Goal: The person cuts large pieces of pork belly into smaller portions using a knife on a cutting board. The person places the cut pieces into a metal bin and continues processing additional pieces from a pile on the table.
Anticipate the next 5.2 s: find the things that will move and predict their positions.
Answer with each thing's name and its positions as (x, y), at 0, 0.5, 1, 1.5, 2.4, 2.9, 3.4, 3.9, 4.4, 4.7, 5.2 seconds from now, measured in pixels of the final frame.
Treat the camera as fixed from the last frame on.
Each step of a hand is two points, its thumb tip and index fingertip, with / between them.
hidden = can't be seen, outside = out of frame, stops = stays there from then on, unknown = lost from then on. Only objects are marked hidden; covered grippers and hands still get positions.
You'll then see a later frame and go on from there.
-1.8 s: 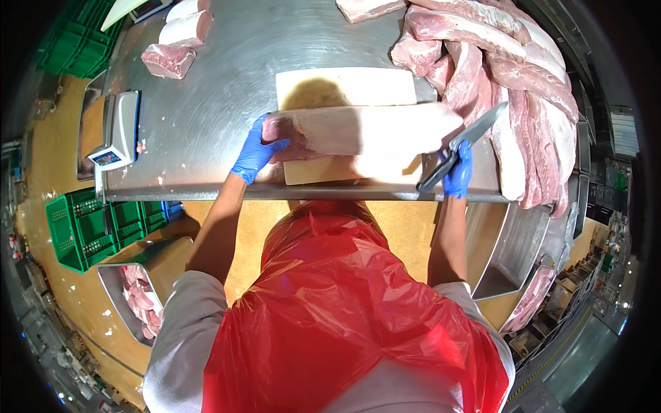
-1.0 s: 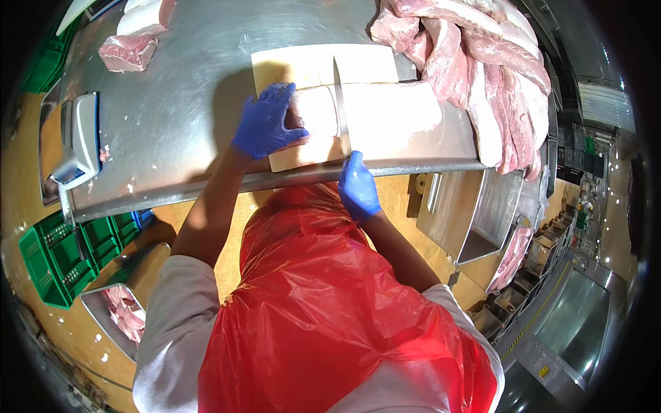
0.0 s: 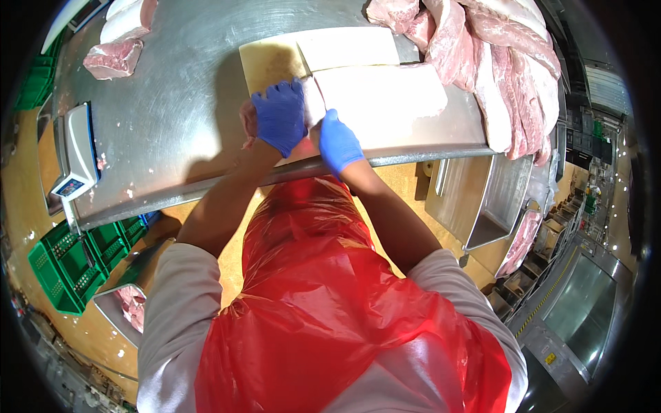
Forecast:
large knife with black handle: (315, 88) (393, 137) (401, 122) (391, 143) (469, 158) (441, 100) (423, 54) (454, 142) (459, 158) (460, 173) (454, 143)
fat-covered pork slab: (356, 96) (388, 99) (392, 95) (414, 82) (412, 65) (412, 89) (232, 5) outside stops
long pork slab: outside outside outside outside outside outside outside outside (476, 1) outside (371, 46)
pork chunk: hidden (166, 19) (156, 0) stops
fat-covered pork chunk: hidden hidden hidden (311, 49) (159, 35) stops
left hand: (301, 120)/(293, 82) (190, 8)/(170, 5) (371, 123)/(371, 71) (325, 58)/(311, 21) (406, 80)/(389, 49) (408, 112)/(398, 97) (195, 12)/(205, 12) (348, 71)/(331, 34) outside outside (314, 116)/(328, 86)
right hand: (325, 127)/(329, 123) (404, 191)/(408, 190) (415, 169)/(417, 162) (410, 187)/(410, 179) (453, 180)/(453, 181) (431, 108)/(428, 100) (418, 91)/(406, 81) (444, 153)/(439, 143) (446, 175)/(444, 167) (446, 183)/(445, 176) (442, 161)/(438, 151)

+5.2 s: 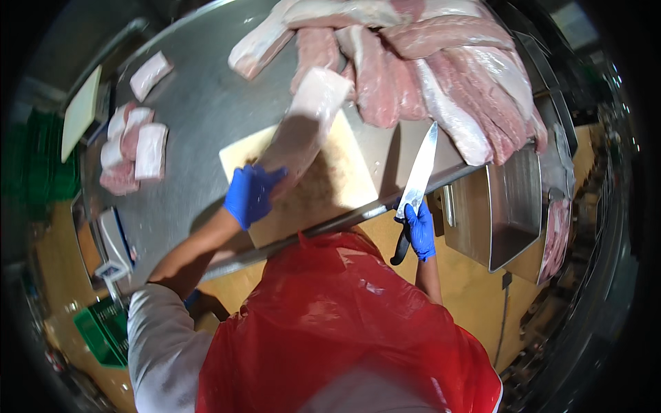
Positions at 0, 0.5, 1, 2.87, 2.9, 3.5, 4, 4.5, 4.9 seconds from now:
large knife with black handle: (417, 183) (335, 179) (294, 179) (289, 178) (290, 179) (326, 154) (333, 142) (313, 152) (294, 178)
long pork slab: (305, 126) (295, 168) (295, 169) (298, 160) (298, 160) (301, 162) (301, 156) (294, 166) (292, 170)
left hand: (269, 204)/(277, 175) (216, 224)/(209, 214) (249, 221)/(236, 207) (273, 209)/(247, 182) (276, 210)/(247, 182) (312, 181)/(274, 146) (309, 182)/(273, 147) (260, 225)/(247, 199) (259, 228)/(241, 207)
right hand: (408, 205)/(404, 196) (354, 215)/(359, 209) (322, 207)/(327, 201) (327, 208)/(322, 197) (327, 207)/(322, 195) (364, 188)/(361, 178) (368, 175)/(364, 166) (348, 183)/(349, 181) (328, 204)/(330, 200)

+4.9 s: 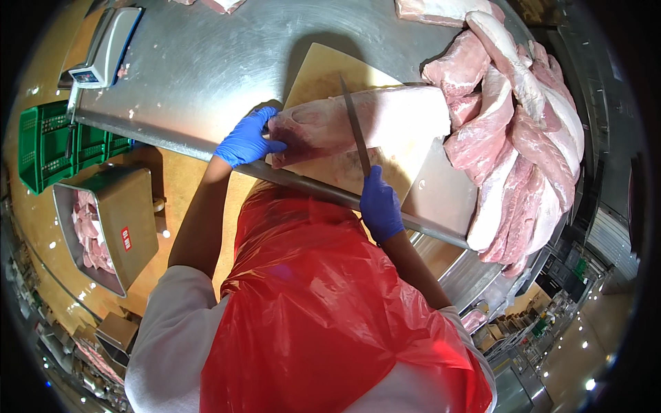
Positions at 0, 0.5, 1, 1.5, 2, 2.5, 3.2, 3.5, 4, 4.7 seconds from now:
large knife with black handle: (356, 132) (353, 141) (342, 111) (410, 159) (412, 133) (396, 173) (430, 194) (431, 191) (406, 125) (447, 229)
long pork slab: (359, 122) (363, 121) (362, 121) (392, 111) (399, 112) (426, 116) (414, 103) (362, 58) (77, 215) hidden
fat-covered pork chunk: hidden hidden hidden hidden hidden (350, 76) outside stops
left hand: (283, 147)/(279, 111) (329, 149)/(322, 97) (318, 146)/(319, 100) outside (377, 143)/(387, 92) (352, 98)/(366, 50) (436, 126)/(447, 95) (373, 50)/(377, 49) (82, 228)/(85, 208) (427, 85)/(429, 57)
right hand: (367, 182)/(370, 179) (364, 196)/(367, 188) (355, 164)/(357, 148) (411, 210)/(417, 212) (420, 180)/(422, 175) (404, 222)/(407, 217) (414, 219)/(413, 223) (410, 214)/(409, 217) (397, 151)/(403, 149) (430, 242)/(428, 245)

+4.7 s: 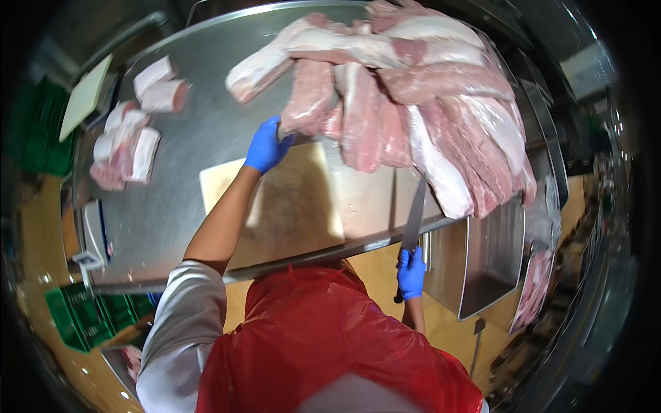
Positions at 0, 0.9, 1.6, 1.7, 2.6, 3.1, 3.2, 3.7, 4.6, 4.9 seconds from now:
large knife with black handle: (413, 227) (430, 228) (404, 237) (403, 234) (286, 218) (279, 215) (296, 238) (284, 234) (296, 171) (320, 207)
long pork slab: (360, 116) (348, 130) (346, 142) (342, 143) (261, 209) (264, 205) (264, 203) (288, 185) (306, 174) (325, 166)
pink pork chunk: hidden hidden hidden hidden hidden hidden hidden (228, 210) (181, 179) (181, 179)
left hand: (292, 138)/(278, 116) (349, 124)/(341, 108) (351, 187)/(327, 152) (341, 186)/(322, 154) (206, 245)/(187, 220) (263, 237)/(231, 200) (263, 239)/(234, 201) (227, 225)/(210, 195) (285, 201)/(275, 169) (284, 194)/(264, 164)
right hand: (404, 250)/(407, 253) (422, 249)/(424, 254) (393, 262)/(395, 266) (392, 260)/(394, 264) (298, 256)/(304, 254) (299, 257)/(302, 253) (314, 272)/(318, 268) (311, 267)/(311, 257) (313, 200)/(315, 193) (337, 239)/(335, 232)

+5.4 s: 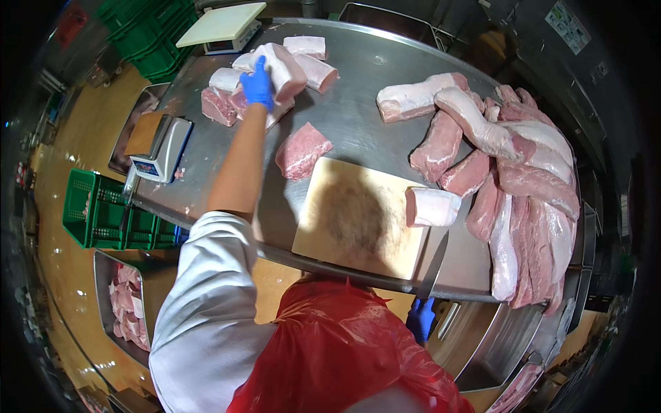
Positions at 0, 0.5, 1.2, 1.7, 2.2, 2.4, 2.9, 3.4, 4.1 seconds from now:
large knife with black handle: (432, 274) (458, 276) (456, 276) (448, 288) (450, 301) (448, 304) (455, 289) (451, 286) (372, 225)
long pork slab: (433, 208) (440, 208) (309, 84) stops
long pork slab: (480, 126) (480, 126) (480, 126) (480, 126) (491, 133) (493, 137) (473, 142) (405, 212) (375, 220)
pink pork chunk: (303, 151) (303, 151) (306, 154) (298, 115) (310, 124) stops
pork chunk: (281, 69) (282, 39) stops
left hand: (270, 61)/(273, 69) (433, 219)/(446, 191) (320, 128)/(295, 108) (291, 123)/(279, 105) (445, 133)/(459, 108) (450, 130)/(476, 107) (437, 144)/(443, 126) (356, 255)/(358, 208) (337, 259)/(319, 213)
right hand: (418, 298)/(421, 299) (439, 297)/(439, 300) (439, 294)/(440, 296) (432, 308)/(434, 310) (432, 317)/(432, 322) (431, 321)/(432, 326) (440, 304)/(439, 308) (437, 305)/(437, 308) (376, 260)/(381, 261)

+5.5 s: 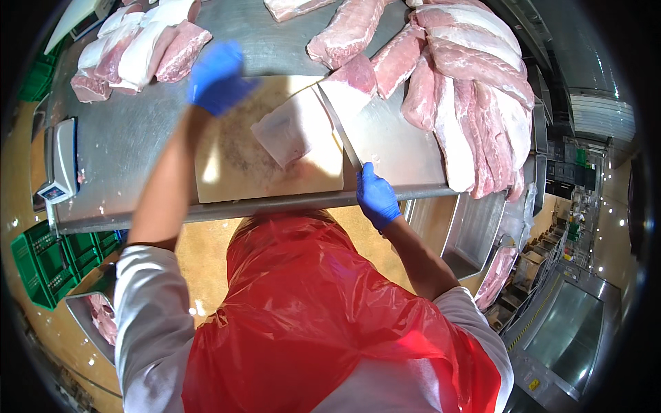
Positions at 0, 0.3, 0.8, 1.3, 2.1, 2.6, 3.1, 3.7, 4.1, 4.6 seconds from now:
large knife with black handle: (341, 132) (330, 122) (355, 170) (380, 166) (389, 184) (396, 176) (405, 215) (409, 200) (360, 150) (288, 153)
long pork slab: (318, 109) (320, 105) (351, 105) (351, 105) (298, 121) (114, 19) (114, 19) (114, 19) (114, 19) hidden
long pink pork slab: (348, 29) (348, 29) (348, 29) (348, 29) (348, 29) (348, 29) (360, 17) (377, 70) (283, 131) (269, 135)
pork chunk: hidden hidden (276, 107) outside outside outside outside outside outside hidden
left hand: (256, 86)/(238, 49) (313, 143)/(286, 99) (274, 119)/(256, 101) (223, 7)/outside (266, 122)/(278, 125) (206, 1)/(204, 2) (354, 50)/(339, 23) (357, 112)/(364, 103) (237, 210)/(238, 197) (252, 201)/(214, 168)
right hand: (359, 175)/(367, 175) (353, 160)/(356, 154) (376, 203)/(379, 198) (371, 198)/(374, 200) (375, 209)/(376, 213) (383, 201)/(384, 203) (389, 232)/(388, 237) (393, 223)/(394, 225) (362, 184)/(366, 182) (306, 188)/(312, 185)

